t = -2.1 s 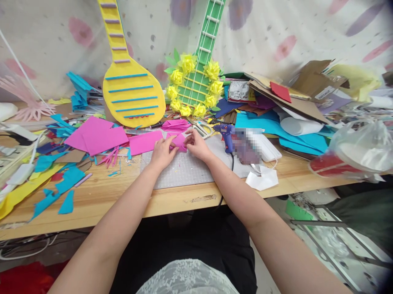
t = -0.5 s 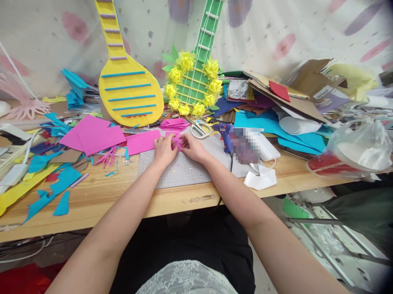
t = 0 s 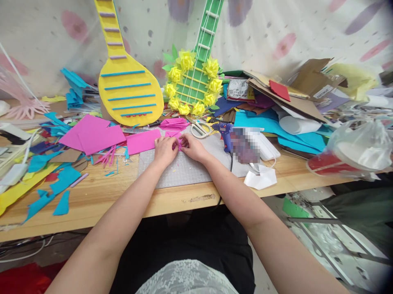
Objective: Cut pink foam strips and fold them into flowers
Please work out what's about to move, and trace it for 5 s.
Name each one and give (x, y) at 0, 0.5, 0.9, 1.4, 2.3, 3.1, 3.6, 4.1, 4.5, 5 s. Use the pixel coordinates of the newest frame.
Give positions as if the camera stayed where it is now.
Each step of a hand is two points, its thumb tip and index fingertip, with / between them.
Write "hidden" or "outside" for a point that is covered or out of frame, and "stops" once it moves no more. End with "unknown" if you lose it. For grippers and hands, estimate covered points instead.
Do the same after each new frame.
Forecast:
left hand: (177, 146)/(178, 146) (181, 148)/(178, 147) (180, 148)/(178, 145) (179, 147)/(178, 144) (168, 146)/(172, 139) (170, 145)/(172, 137) (167, 147)/(170, 131) (171, 148)/(173, 139) (173, 146)/(173, 147) (171, 143)/(172, 145)

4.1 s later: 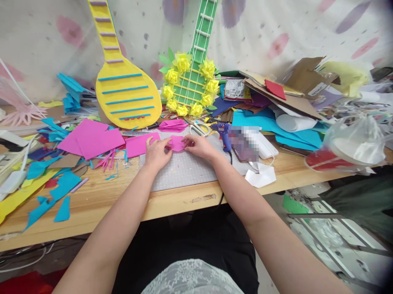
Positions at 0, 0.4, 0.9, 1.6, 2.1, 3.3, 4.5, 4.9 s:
left hand: (171, 150)/(173, 141) (172, 148)/(172, 149) (171, 145)/(171, 147) (171, 144)/(173, 146) (175, 145)/(173, 145) (165, 146)/(171, 141) (172, 139)/(171, 135) (168, 143)/(170, 134)
right hand: (187, 148)/(181, 143) (188, 147)/(182, 143) (188, 145)/(184, 138) (187, 144)/(183, 142) (180, 146)/(182, 143) (192, 142)/(188, 140) (176, 148)/(175, 139) (181, 142)/(176, 138)

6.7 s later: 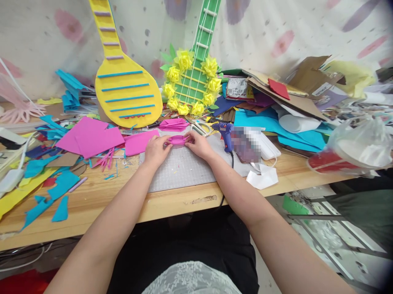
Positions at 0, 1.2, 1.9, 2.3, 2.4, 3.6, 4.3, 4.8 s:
left hand: (171, 145)/(172, 137) (170, 143)/(169, 139) (171, 143)/(170, 143) (171, 143)/(172, 143) (171, 143)/(173, 142) (168, 145)/(174, 143) (163, 134)/(164, 134) (170, 139)/(171, 138)

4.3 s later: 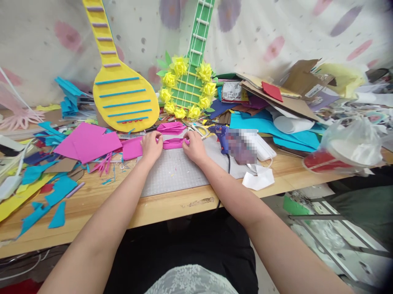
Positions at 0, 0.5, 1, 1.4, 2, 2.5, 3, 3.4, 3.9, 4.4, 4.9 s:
left hand: (161, 137)/(162, 137) (168, 142)/(169, 141) (168, 144)/(169, 143) (168, 145)/(169, 145) (167, 149)/(172, 149) (171, 152)/(173, 152) (173, 145)/(172, 147) (182, 149)/(179, 150) (185, 154)/(181, 151) (186, 154)/(181, 150) (184, 146)/(176, 144)
right hand: (185, 142)/(183, 138) (182, 141)/(181, 142) (181, 144)/(178, 138) (181, 144)/(178, 138) (184, 148)/(179, 147) (181, 149)/(180, 147) (180, 140)/(184, 132) (177, 143)/(184, 137) (179, 139)/(186, 135) (178, 138)/(186, 135) (176, 140)/(184, 132)

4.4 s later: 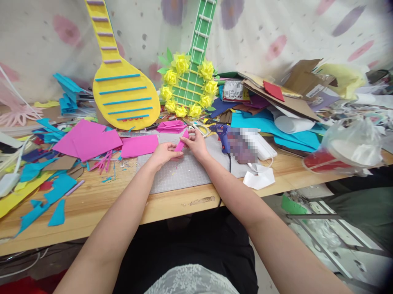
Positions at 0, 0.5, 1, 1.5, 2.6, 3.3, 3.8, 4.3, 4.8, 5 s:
pink foam strip: (181, 143) (178, 141) (179, 141) (176, 145) (175, 140) (179, 137) (182, 135) (177, 150) (175, 154) (174, 153)
left hand: (187, 152)/(181, 149) (185, 145)/(177, 143) (187, 151)/(180, 149) (184, 145)/(180, 145) (184, 145)/(178, 143) (177, 140)/(179, 145) (178, 141)/(179, 146) (177, 138)/(175, 140) (173, 137)/(171, 141) (169, 136)/(168, 140)
right hand: (179, 137)/(187, 133) (177, 139)/(184, 131) (179, 136)/(186, 131) (177, 137)/(184, 132) (175, 141)/(182, 133) (180, 134)/(190, 129) (183, 133)/(192, 129) (178, 144)/(182, 132) (175, 151)/(178, 138) (174, 151)/(176, 139)

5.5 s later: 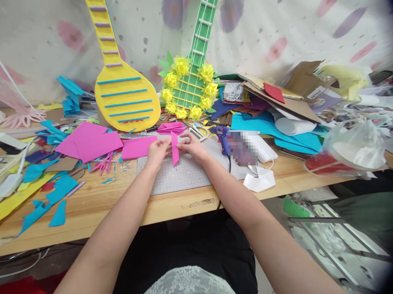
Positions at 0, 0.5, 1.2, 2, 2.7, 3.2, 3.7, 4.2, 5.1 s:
pink foam strip: (175, 149) (181, 140) (185, 138) (185, 137) (178, 140) (169, 143) stops
folded pink foam petal: hidden hidden (177, 128) (178, 129) (165, 142) (164, 143) (167, 146) stops
left hand: (173, 136)/(171, 141) (168, 129)/(168, 129) (176, 135)/(174, 133) (175, 136)/(174, 135) (163, 132)/(164, 133) (162, 132)/(167, 132) (168, 135)/(171, 135) (169, 136)/(172, 136) (176, 141)/(176, 144)
right hand: (176, 146)/(181, 138) (182, 137)/(189, 133) (186, 136)/(194, 132) (187, 135)/(194, 131) (179, 135)/(185, 129) (171, 141)/(175, 133) (170, 142)/(175, 134) (169, 142)/(175, 134) (172, 134)/(178, 130)

